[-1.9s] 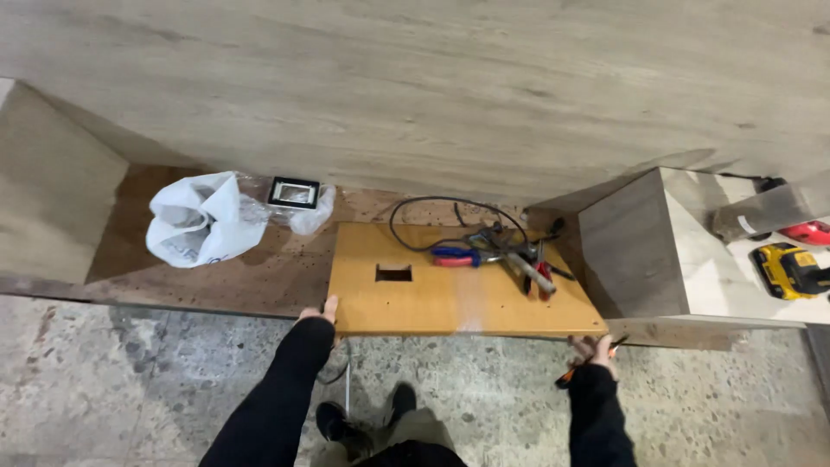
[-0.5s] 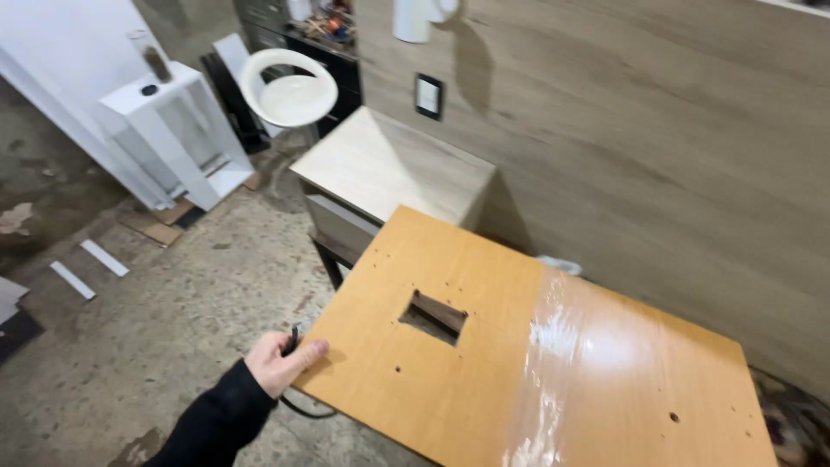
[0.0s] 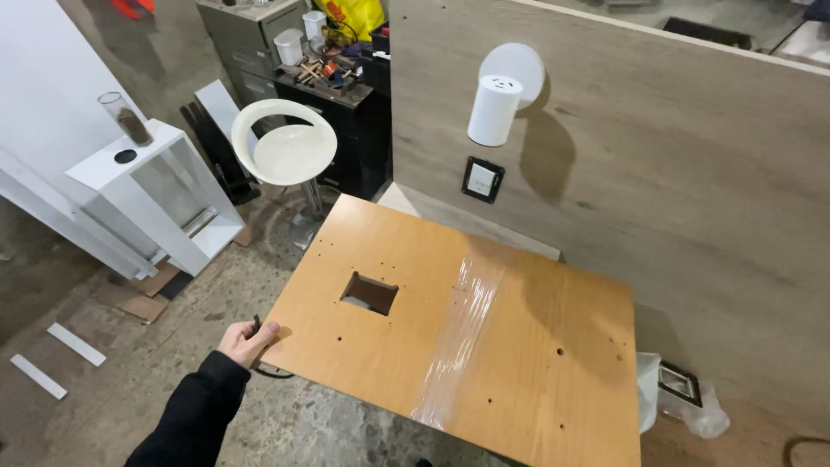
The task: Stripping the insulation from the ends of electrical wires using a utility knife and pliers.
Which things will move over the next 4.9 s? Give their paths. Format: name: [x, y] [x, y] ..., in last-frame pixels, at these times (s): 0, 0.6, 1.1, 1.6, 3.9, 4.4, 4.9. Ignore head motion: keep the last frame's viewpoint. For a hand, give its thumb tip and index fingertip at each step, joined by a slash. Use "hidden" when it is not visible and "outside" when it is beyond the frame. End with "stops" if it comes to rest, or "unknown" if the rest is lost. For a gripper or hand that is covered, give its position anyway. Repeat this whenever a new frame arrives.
orange wooden board with square cutout: [467, 324] [448, 302] [430, 279] stops
orange and black utility knife: hidden outside outside [563, 395] [708, 455] stops
black electrical cable: [263, 371] [289, 318] [274, 254] [373, 329] hidden hidden hidden
left hand: [277, 325]/[280, 338] [305, 282]/[303, 296] [388, 295]/[392, 286] [479, 332]/[486, 331] unknown

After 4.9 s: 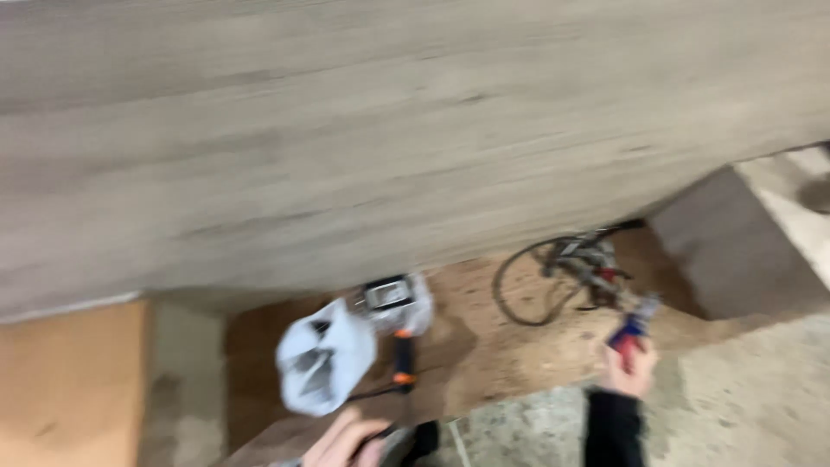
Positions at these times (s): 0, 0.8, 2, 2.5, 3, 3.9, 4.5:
red and blue handled pliers: [632, 330] outside outside outside outside [225, 451] [499, 280]
right hand: [592, 347]/[619, 340] outside outside outside outside/[201, 429] [251, 417]/[244, 401] [491, 288]/[492, 289]

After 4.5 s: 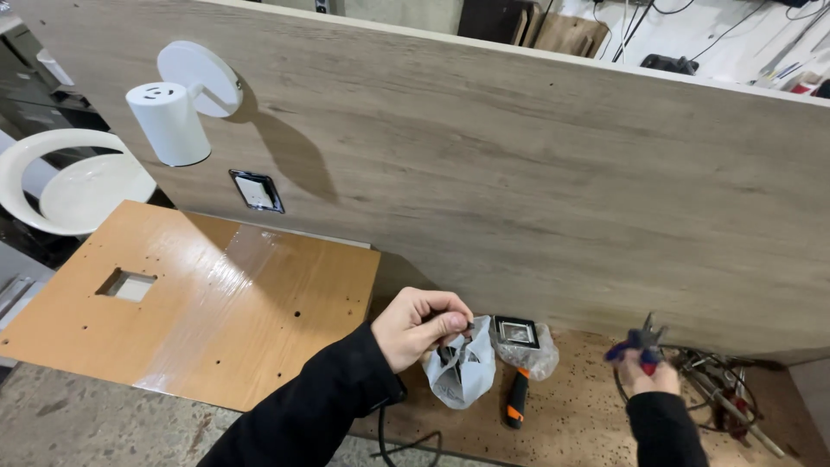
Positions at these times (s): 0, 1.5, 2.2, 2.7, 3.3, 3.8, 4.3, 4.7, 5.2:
orange and black utility knife: [517, 397] [480, 431] [50, 346] [265, 315] [295, 327] [298, 347] [267, 331] [256, 325] [263, 318]
black electrical cable: [384, 435] [195, 428] [172, 419] [271, 323] [301, 331] [223, 342] [226, 351] [224, 359] [219, 363]
red and blue handled pliers: [642, 346] hidden [574, 409] stops
left hand: [465, 320]/[471, 331] [211, 373]/[213, 369] [237, 347]/[248, 364] [230, 331]/[241, 326] [258, 330]/[268, 315] [313, 335]/[308, 332] [318, 332]/[311, 328] [321, 333]/[314, 327] [316, 335]/[317, 325]
right hand: [628, 352]/[625, 355] [468, 442]/[466, 442] [212, 360]/[220, 345] [322, 317]/[327, 314] [342, 341]/[360, 337] [349, 362]/[372, 352] [329, 367]/[352, 335] [323, 361]/[346, 326] [327, 372]/[348, 325]

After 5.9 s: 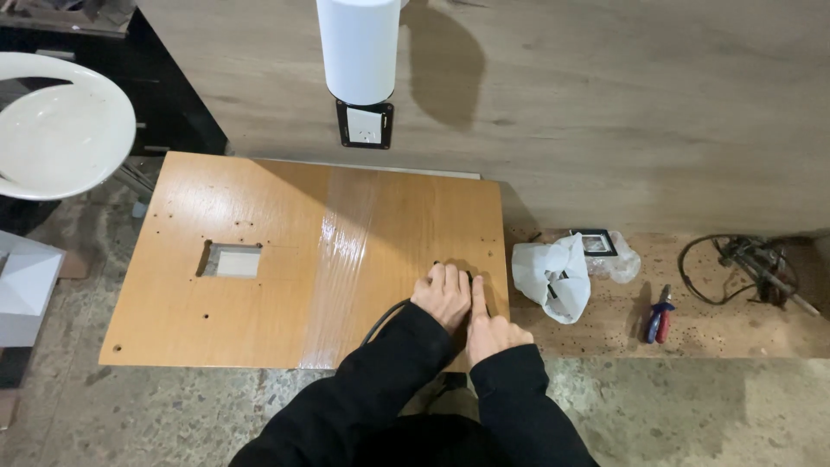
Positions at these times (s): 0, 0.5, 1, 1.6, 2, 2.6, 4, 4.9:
orange and black utility knife: [469, 298] [471, 297] [476, 307] [476, 312] [478, 305] [450, 262] [430, 292] [430, 292]
black electrical cable: [381, 319] [371, 319] [383, 341] [388, 341] [361, 349] [288, 371] [225, 372] [414, 428]
left hand: [463, 287]/[453, 285] [451, 291]/[446, 281] [458, 295]/[443, 277] [461, 307]/[457, 301] [472, 292]/[461, 297] [442, 322]/[425, 322] outside/[389, 463] [407, 464]/[395, 436]
right hand: [475, 324]/[484, 276] [478, 323]/[484, 274] [481, 333]/[487, 286] [480, 338]/[487, 289] [485, 329]/[489, 283] [468, 262]/[473, 248] [475, 417]/[476, 461] [440, 425]/[447, 407]

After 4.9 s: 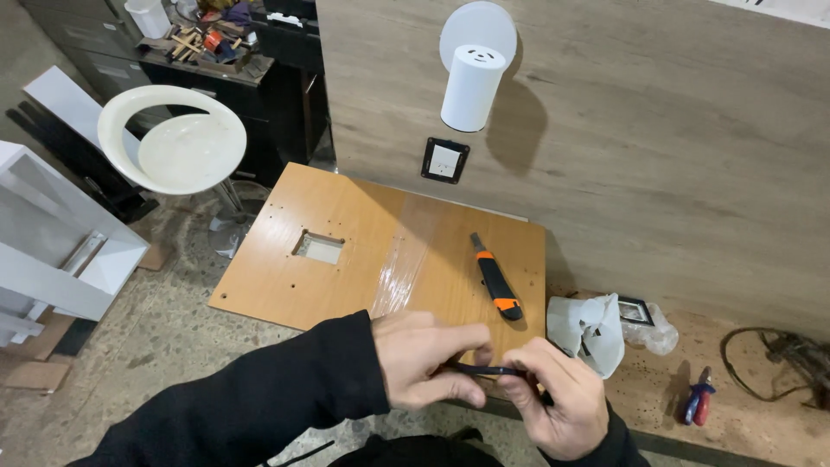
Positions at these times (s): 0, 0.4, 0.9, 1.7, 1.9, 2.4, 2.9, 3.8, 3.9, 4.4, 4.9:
orange and black utility knife: [497, 282] [497, 282] [497, 282] [491, 326] [493, 328] [472, 326] [466, 326] [496, 293] [493, 280] [486, 277] [486, 277]
black electrical cable: [482, 370] [298, 326] [269, 322] [338, 353] [341, 357] [343, 358] [348, 358] [450, 312] [454, 322] [463, 341] [494, 412]
left hand: [479, 387]/[468, 371] [486, 384]/[485, 376] [475, 353]/[477, 352] [444, 311]/[437, 310] [439, 314]/[434, 312] [439, 314]/[432, 310] [437, 313]/[438, 306] [442, 323]/[440, 322] [442, 333]/[443, 323] [442, 360]/[454, 334] [466, 413]/[478, 393]
right hand: [501, 376]/[509, 362] [521, 382]/[512, 379] [518, 335]/[504, 343] [506, 331]/[505, 340] [500, 343]/[505, 337] [483, 350]/[488, 329] [475, 364]/[478, 331] [508, 322]/[516, 298] [500, 310]/[513, 286] [472, 344]/[474, 359] [515, 406]/[500, 426]

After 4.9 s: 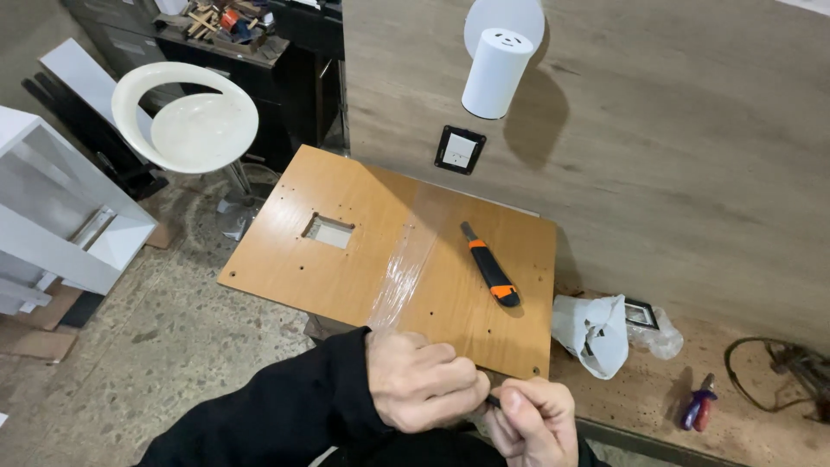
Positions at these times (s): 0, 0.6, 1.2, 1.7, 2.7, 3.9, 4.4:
orange and black utility knife: [492, 269] [486, 271] [522, 334] [529, 353] [515, 346] [504, 345] [519, 287]
black electrical cable: [492, 400] [456, 315] [458, 338] [463, 350] [463, 346] [455, 341] [466, 342]
left hand: [464, 397]/[478, 377] [456, 320]/[450, 317] [460, 345]/[454, 351] [468, 347]/[462, 352] [471, 344]/[464, 348] [460, 340]/[452, 344] [469, 344]/[463, 343]
right hand: [512, 396]/[497, 415] [487, 293]/[505, 264] [539, 340]/[523, 329] [532, 358]/[514, 331] [527, 357]/[506, 331] [518, 352]/[488, 324] [490, 315]/[487, 288]

